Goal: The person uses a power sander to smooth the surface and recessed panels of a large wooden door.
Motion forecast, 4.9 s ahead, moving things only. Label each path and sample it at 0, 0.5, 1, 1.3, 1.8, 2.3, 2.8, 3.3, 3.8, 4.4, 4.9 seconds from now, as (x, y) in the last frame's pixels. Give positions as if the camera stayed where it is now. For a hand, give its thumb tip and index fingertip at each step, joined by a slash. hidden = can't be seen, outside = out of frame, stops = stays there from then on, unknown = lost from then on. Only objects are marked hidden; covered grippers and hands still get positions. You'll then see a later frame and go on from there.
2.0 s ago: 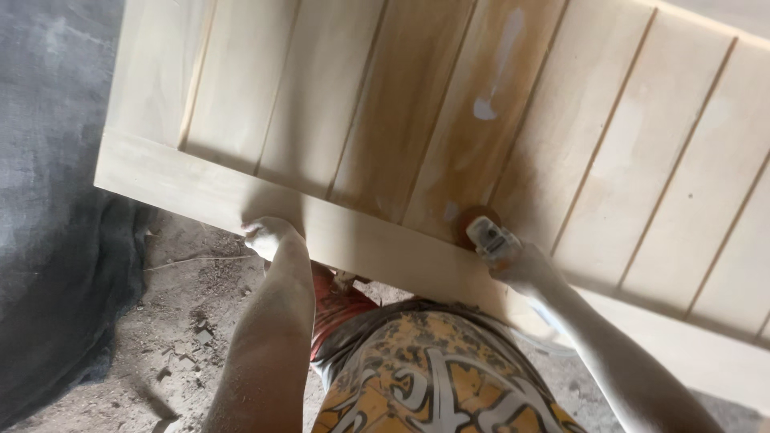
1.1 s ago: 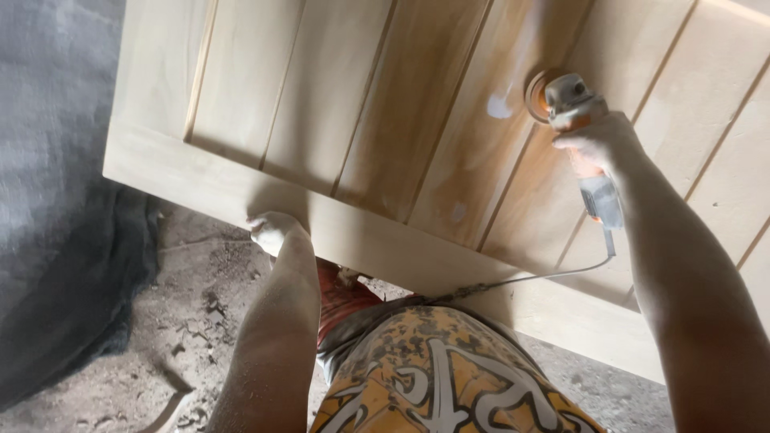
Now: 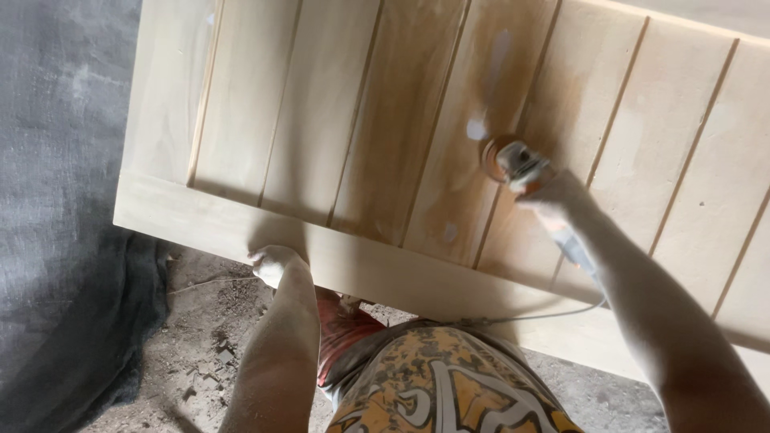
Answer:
orange and grey corded power sander: (535, 192) (570, 95) (563, 52) (510, 35) (589, 50) (516, 22) (607, 52) (581, 164) (531, 198) (578, 57) (516, 153)
right hand: (520, 204)/(529, 188) (542, 100)/(560, 92) (535, 48)/(541, 40) (481, 33)/(493, 25) (558, 52)/(579, 39) (492, 29)/(512, 18) (573, 50)/(572, 44) (557, 171)/(566, 151) (516, 215)/(513, 186) (548, 58)/(557, 53) (498, 166)/(499, 145)

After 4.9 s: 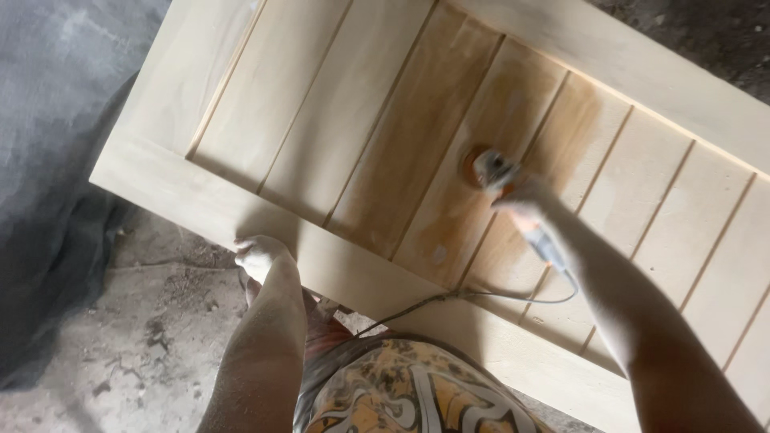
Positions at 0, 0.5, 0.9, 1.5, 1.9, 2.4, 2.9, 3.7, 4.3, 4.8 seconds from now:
orange and grey corded power sander: (511, 198) (499, 231) (537, 171) (482, 196) (528, 138) (489, 232) (466, 289) (486, 296) (481, 309) (479, 295)
left hand: (237, 244)/(254, 251) (245, 240)/(258, 250) (241, 244)/(254, 260) (236, 243)/(257, 252) (229, 256)/(251, 265) (231, 250)/(251, 253) (238, 240)/(254, 249) (255, 285)/(247, 256) (253, 279)/(249, 251) (261, 276)/(247, 255)
right hand: (493, 207)/(497, 189) (484, 245)/(483, 228) (516, 171)/(527, 167) (471, 209)/(476, 194) (507, 135)/(514, 133) (469, 240)/(477, 221) (453, 303)/(455, 283) (464, 304)/(476, 290) (461, 319)/(466, 299) (457, 308)/(468, 285)

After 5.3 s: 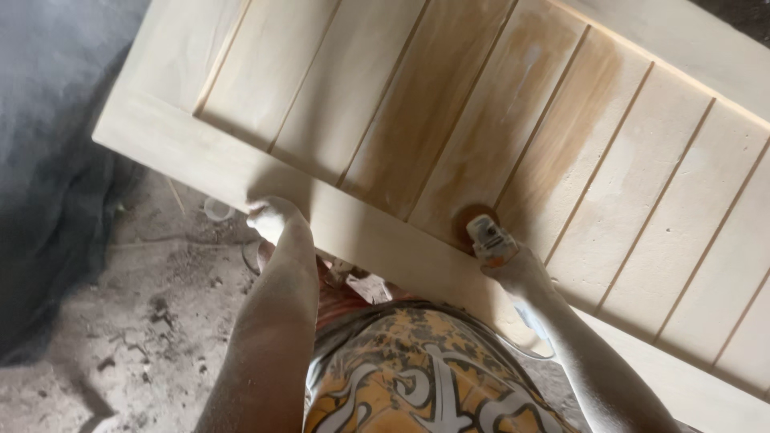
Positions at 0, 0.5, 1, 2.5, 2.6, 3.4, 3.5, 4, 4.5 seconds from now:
orange and grey corded power sander: (502, 265) (507, 275) (485, 256) (482, 217) (493, 190) (474, 242) (466, 252) (475, 237) (467, 229)
left hand: (246, 207)/(260, 202) (253, 209)/(265, 216) (249, 208)/(266, 213) (244, 211)/(267, 216) (241, 218)/(264, 213) (246, 209)/(267, 218) (246, 211)/(267, 219) (249, 217)/(269, 221) (264, 248)/(257, 228)
right hand: (479, 275)/(487, 253) (489, 285)/(499, 265) (466, 263)/(479, 241) (459, 208)/(473, 202) (465, 184)/(482, 178) (456, 241)/(467, 231) (447, 246)/(462, 232) (460, 255)/(463, 236) (459, 236)/(461, 219)

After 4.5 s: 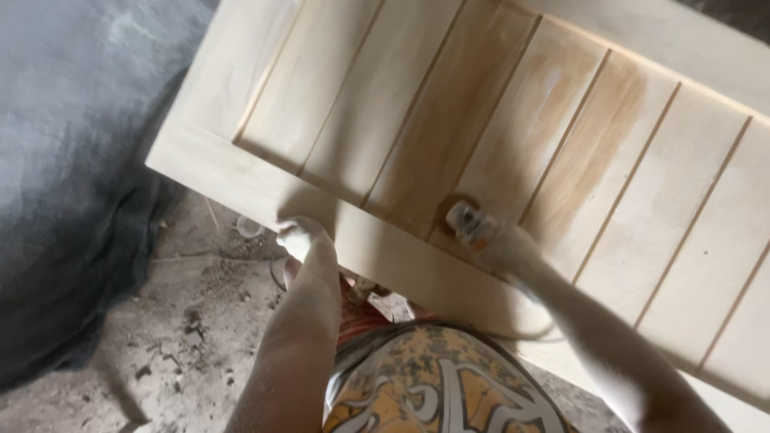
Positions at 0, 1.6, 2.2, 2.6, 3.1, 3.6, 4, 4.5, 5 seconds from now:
orange and grey corded power sander: (486, 242) (536, 238) (580, 178) (554, 221) (551, 236) (533, 292) (502, 255) (583, 168) (531, 243)
left hand: (290, 257)/(284, 237) (294, 232)/(280, 236) (295, 251)/(277, 233) (294, 253)/(279, 232) (294, 249)/(278, 229) (286, 211)/(286, 228) (278, 218)/(292, 229) stops
right hand: (478, 248)/(480, 231) (517, 236)/(520, 219) (558, 180)/(574, 176) (531, 225)/(541, 213) (529, 246)/(540, 240) (511, 296)/(520, 279) (481, 254)/(487, 239) (559, 170)/(573, 168) (512, 253)/(511, 235)

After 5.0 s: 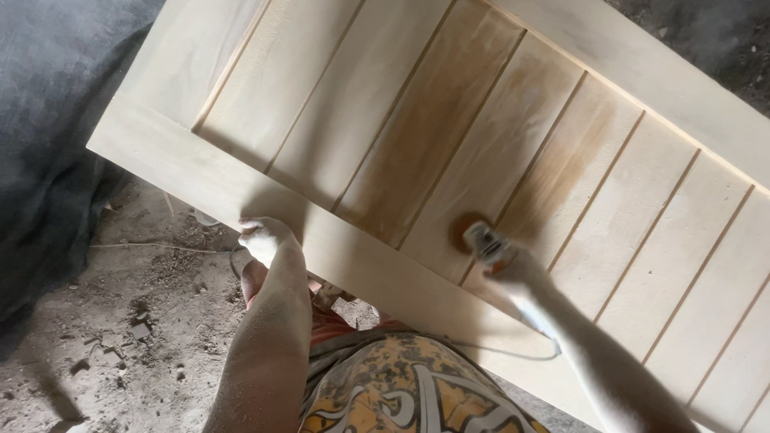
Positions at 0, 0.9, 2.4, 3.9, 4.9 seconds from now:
orange and grey corded power sander: (500, 266) (501, 234) (499, 206) (568, 131) (553, 165)
right hand: (482, 275)/(482, 255) (498, 218)/(507, 212) (480, 219)/(486, 206) (544, 133)/(555, 128) (535, 169)/(541, 159)

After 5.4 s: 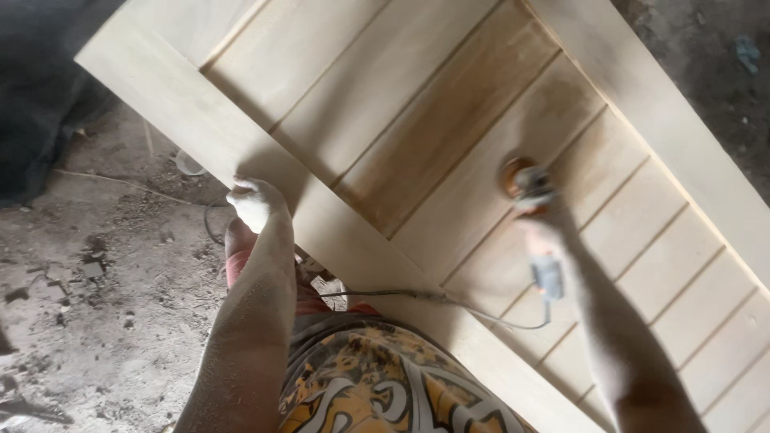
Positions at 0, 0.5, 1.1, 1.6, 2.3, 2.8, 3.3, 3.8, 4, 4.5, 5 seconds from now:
orange and grey corded power sander: (535, 220) (515, 236) (585, 158) (483, 280) (585, 182) (501, 254) (535, 224) (460, 287) (445, 281) (505, 190) (521, 177)
right hand: (519, 219)/(527, 205) (496, 238)/(508, 224) (564, 153)/(574, 147) (468, 287)/(479, 268) (565, 177)/(576, 171) (479, 257)/(484, 238) (508, 223)/(523, 217) (443, 285)/(451, 271) (436, 285)/(442, 268) (491, 189)/(509, 177) (494, 176)/(508, 169)

